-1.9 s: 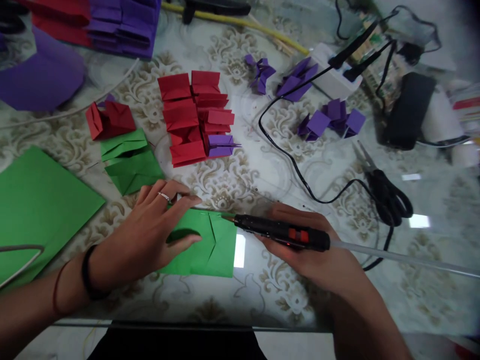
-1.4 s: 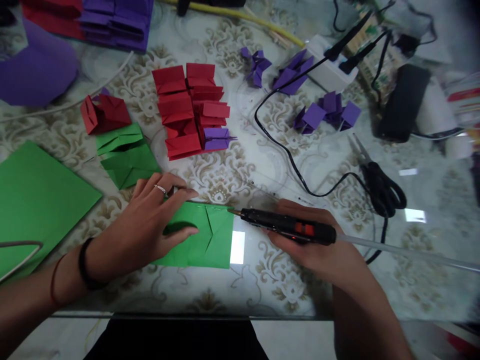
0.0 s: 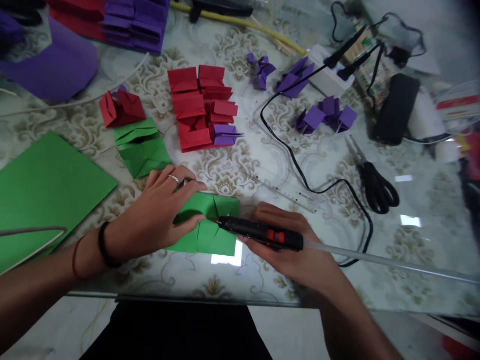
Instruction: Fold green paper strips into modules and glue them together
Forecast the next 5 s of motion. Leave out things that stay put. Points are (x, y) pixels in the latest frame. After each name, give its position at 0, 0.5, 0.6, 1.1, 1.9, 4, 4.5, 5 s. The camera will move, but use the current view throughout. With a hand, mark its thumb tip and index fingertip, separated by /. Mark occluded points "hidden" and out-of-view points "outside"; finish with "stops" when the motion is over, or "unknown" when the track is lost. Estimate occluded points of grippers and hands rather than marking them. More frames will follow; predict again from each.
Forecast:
black hot glue gun: (264, 233) (260, 239) (259, 239) (266, 239) (284, 245) hidden hidden hidden
right hand: (239, 234)/(258, 245) (238, 239)/(256, 249) (239, 239)/(256, 249) (243, 236)/(261, 251) (257, 241)/(276, 256) (273, 253)/(269, 235) (271, 248)/(270, 234) (272, 243)/(271, 225)

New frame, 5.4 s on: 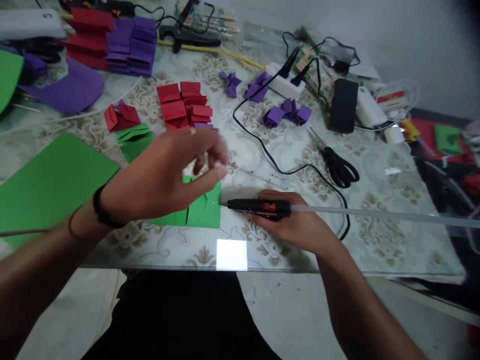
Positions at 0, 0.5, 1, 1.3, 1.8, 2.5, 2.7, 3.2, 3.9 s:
black hot glue gun: (261, 207) (257, 220) (234, 229) (233, 229) (238, 230) (260, 235) (265, 236) (269, 233) (268, 224)
left hand: (226, 172)/(228, 172) (185, 205)/(184, 197) (188, 211)/(183, 201) stops
right hand: (244, 213)/(262, 218) (240, 223)/(262, 233) (219, 229)/(234, 238) (220, 230)/(233, 237) (226, 230)/(238, 238) (245, 237)/(250, 239) (250, 236)/(252, 236) (248, 232)/(256, 239) (250, 225)/(265, 234)

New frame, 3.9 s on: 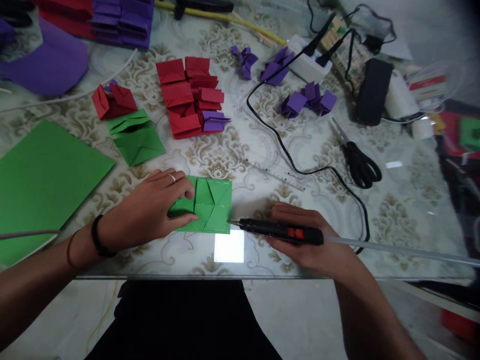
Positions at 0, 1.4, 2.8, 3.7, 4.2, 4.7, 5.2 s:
black hot glue gun: (285, 231) (278, 194) (243, 200) (241, 230) (238, 235) (237, 235) (240, 229)
right hand: (263, 231)/(281, 242) (253, 198)/(269, 204) (239, 204)/(257, 211) (240, 226)/(256, 235) (234, 231)/(252, 238) (235, 231)/(252, 239) (237, 227)/(254, 234)

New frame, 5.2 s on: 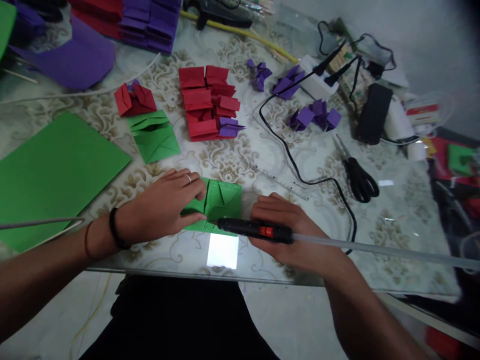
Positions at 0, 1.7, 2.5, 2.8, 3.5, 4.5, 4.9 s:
black hot glue gun: (259, 230) hidden (345, 183) stops
green folded paper module: (154, 137) (154, 137) (143, 138) (173, 151) (288, 200) (234, 210) (236, 214)
left hand: (202, 213)/(198, 202) (156, 146)/(151, 122) (151, 142)/(140, 115) unknown

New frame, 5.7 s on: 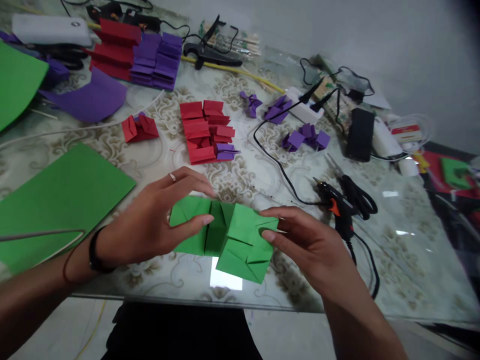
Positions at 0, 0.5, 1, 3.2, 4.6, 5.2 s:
green two-panel folded paper piece: (204, 228) (204, 228) (204, 228) (204, 228) (187, 264) hidden
green folded paper module: (247, 243) (233, 232) (226, 229) (227, 226) (229, 246) (224, 234)
left hand: (211, 219)/(215, 203) (211, 267)/(220, 209) (204, 251)/(211, 210) unknown
right hand: (257, 231)/(254, 219) (243, 219)/(237, 218) (237, 220)/(229, 216) (246, 229)/(243, 206) (231, 219)/(238, 235) (240, 217)/(252, 240)

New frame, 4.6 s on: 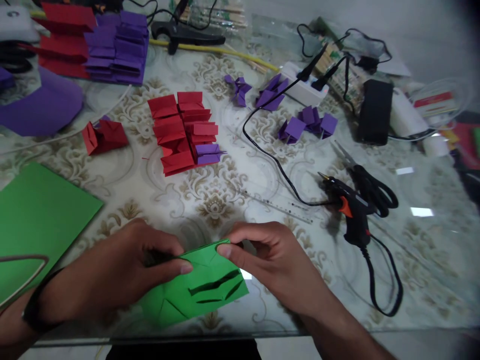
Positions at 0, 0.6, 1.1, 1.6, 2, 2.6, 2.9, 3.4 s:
green folded paper module: (211, 279) (202, 267) (194, 271) (190, 262) (190, 266) (190, 274) (198, 260) (199, 245)
left hand: (192, 261)/(175, 281) (195, 255)/(188, 266) (192, 246)/(183, 259) (182, 235)/(165, 250) (188, 236)/(173, 250) (194, 242)/(190, 246) (190, 235)/(182, 254) (199, 247)/(199, 232)
right hand: (211, 246)/(222, 263) (220, 245)/(238, 272) (215, 244)/(229, 266) (219, 239)/(236, 265) (220, 239)/(239, 265) (217, 242)/(214, 258) (227, 231)/(226, 245) (212, 236)/(211, 243)

